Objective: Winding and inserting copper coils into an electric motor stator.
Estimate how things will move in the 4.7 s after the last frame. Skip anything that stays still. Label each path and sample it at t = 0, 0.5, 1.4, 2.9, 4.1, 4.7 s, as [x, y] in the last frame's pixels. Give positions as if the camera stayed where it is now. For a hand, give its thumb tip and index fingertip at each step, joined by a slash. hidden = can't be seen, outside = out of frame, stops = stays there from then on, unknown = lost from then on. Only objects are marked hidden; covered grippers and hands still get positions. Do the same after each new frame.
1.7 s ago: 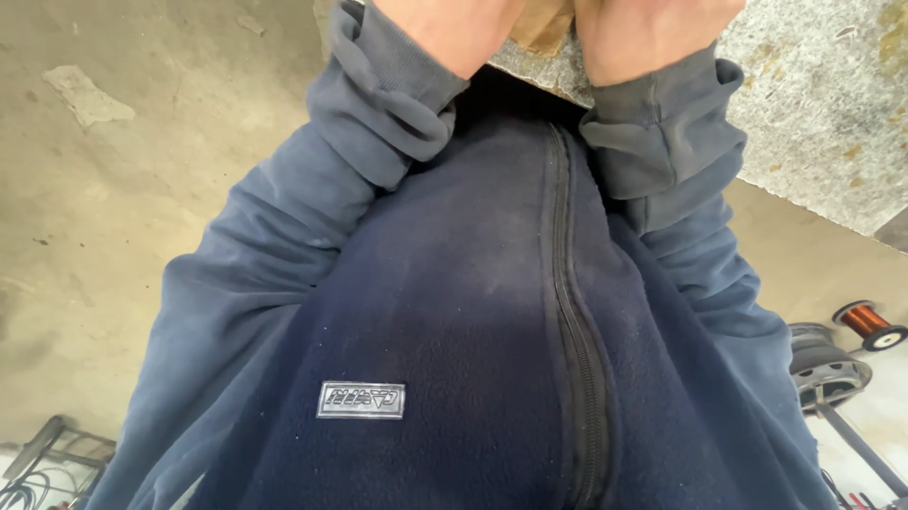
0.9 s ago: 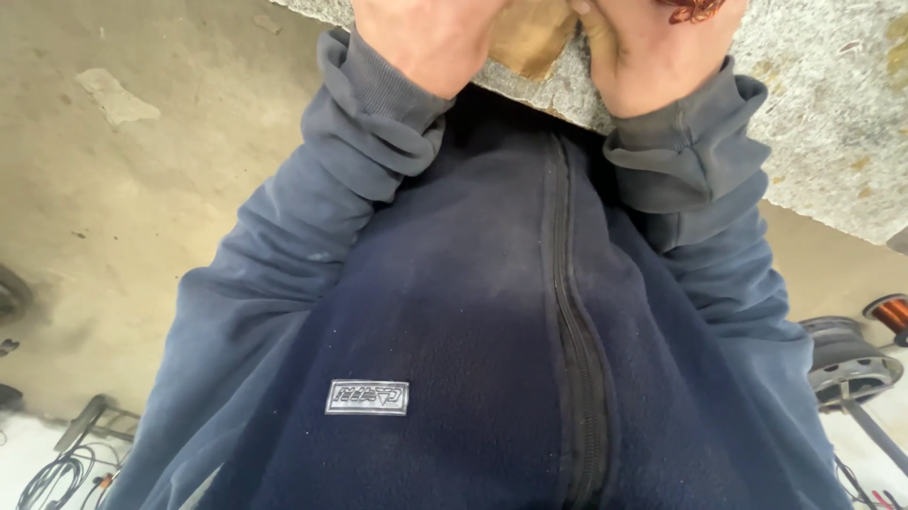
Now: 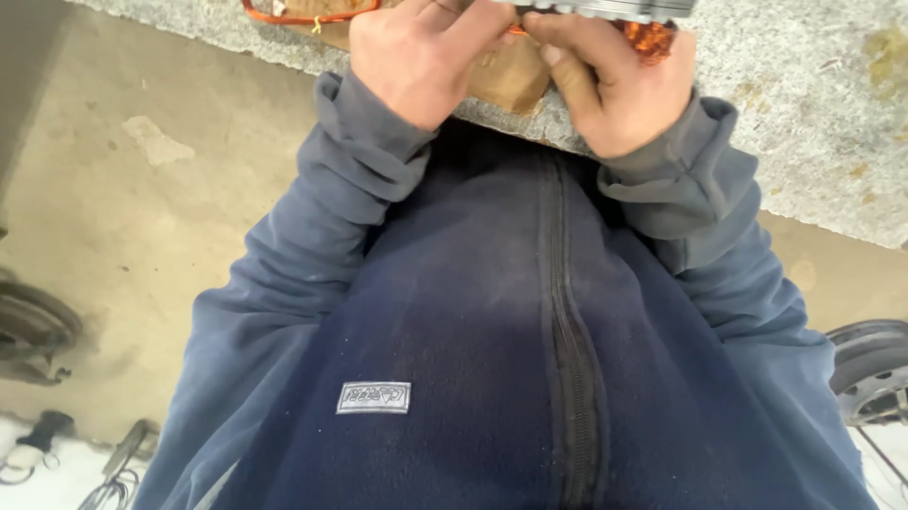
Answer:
steel motor stator: [603, 7] [565, 8] outside outside outside outside
copper wire coil: [516, 28] [525, 32] [535, 20] [529, 43] [520, 47] [520, 49]
left hand: [479, 25]/[499, 6] [484, 35]/[502, 17] [503, 57]/[503, 12] [529, 83]/[521, 48] [487, 62]/[506, 25] [486, 66]/[491, 44]
right hand: [555, 46]/[541, 28] [540, 53]/[552, 27] [556, 103]/[569, 30] [559, 95]/[552, 52] [539, 57]/[541, 44] [542, 61]/[544, 25]

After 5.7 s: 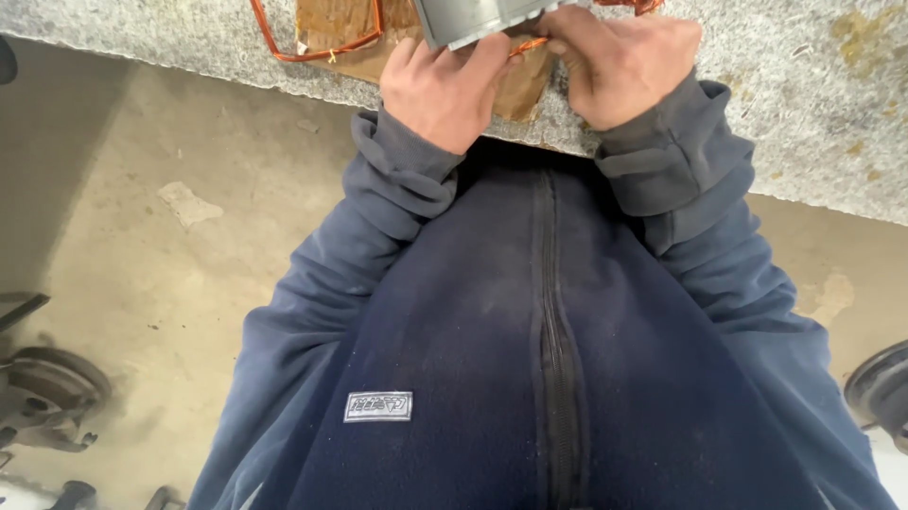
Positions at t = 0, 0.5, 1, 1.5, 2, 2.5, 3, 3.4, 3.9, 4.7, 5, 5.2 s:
steel motor stator: [490, 16] [475, 27] outside outside [573, 47] [506, 87] [540, 96] [539, 95] [531, 95] [498, 111] [501, 118] [490, 111]
copper wire coil: [526, 47] [521, 57] [506, 53] [482, 57] [475, 12] [455, 10] [471, 30] [479, 18] [474, 28] [450, 57] [456, 58] [441, 57]
left hand: [503, 58]/[499, 46] [491, 68]/[493, 45] [446, 86]/[450, 46] [442, 108]/[426, 56] [441, 104]/[435, 65] [449, 51]/outside [469, 61]/[464, 30] [480, 53]/[477, 30] [471, 61]/[465, 47] [447, 105]/[452, 31] [453, 105]/[457, 45] [445, 94]/[455, 30]
right hand: [566, 46]/[552, 29] [548, 55]/[550, 32] [571, 114]/[564, 81] [660, 17]/outside [552, 174]/[604, 135] [573, 81]/[589, 30] [581, 78]/[585, 24] [559, 90]/[576, 36] [573, 85]/[584, 37] [561, 126]/[575, 23] [567, 123]/[580, 26] [565, 109]/[574, 17]

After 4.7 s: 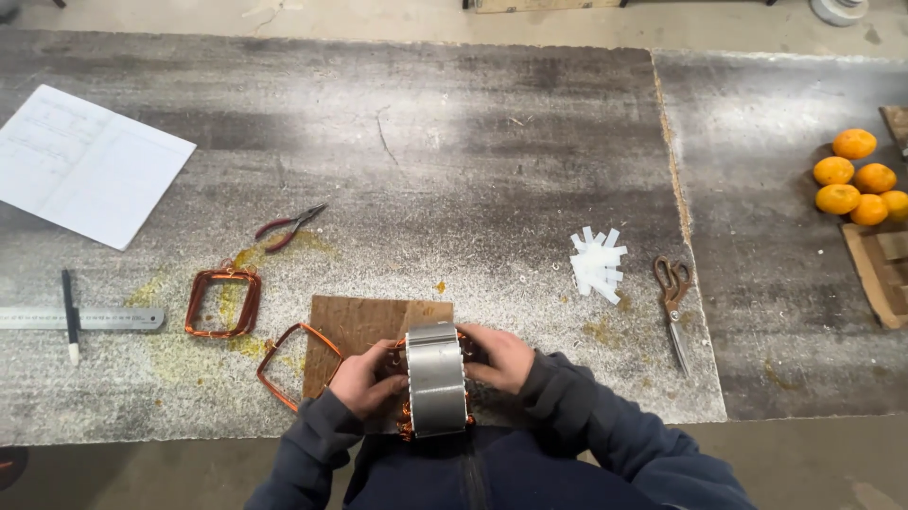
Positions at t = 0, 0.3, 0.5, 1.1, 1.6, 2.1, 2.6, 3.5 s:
left hand: [404, 380]/[400, 345] [407, 379]/[403, 350] [402, 376]/[401, 345] [397, 357]/[401, 346] [394, 355]/[395, 339] [397, 376]/[400, 340] [391, 360]/[399, 337] [396, 361]/[404, 338]
right hand: [466, 370]/[453, 324] [467, 366]/[454, 324] [462, 360]/[450, 322] [458, 355]/[449, 329] [455, 348]/[449, 329] [460, 362]/[449, 337] [452, 353]/[435, 333] [455, 353]/[441, 335]

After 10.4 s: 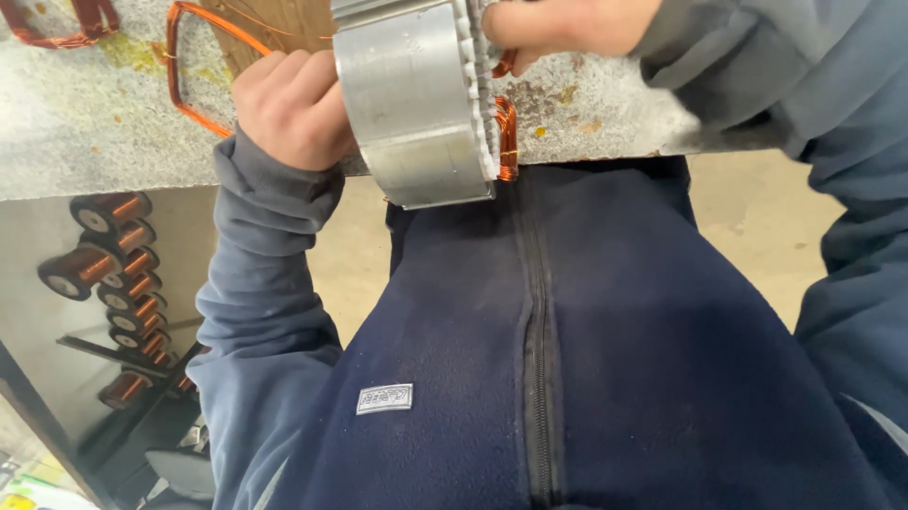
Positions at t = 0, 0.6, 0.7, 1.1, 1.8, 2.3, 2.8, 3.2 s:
steel motor stator: [416, 102] [418, 98] [411, 95] [434, 86] [457, 104] [450, 162] [437, 182] [446, 174]
copper wire coil: [504, 64] [505, 73] [500, 63] [349, 27] [375, 67] [372, 128] [356, 151] [365, 149]
left hand: [364, 98]/[360, 68] [369, 124]/[376, 102] [373, 118]/[376, 90] [341, 56]/[326, 60] [382, 91]/[374, 36] [373, 149]/[368, 83] [332, 202]/[311, 129] [301, 166]/[294, 142]
right hand: [510, 56]/[488, 35] [517, 86]/[507, 61] [511, 89]/[497, 57] [499, 23]/outside [439, 86]/[421, 31] [456, 121]/[404, 42] outside/[431, 30] outside/[452, 30]

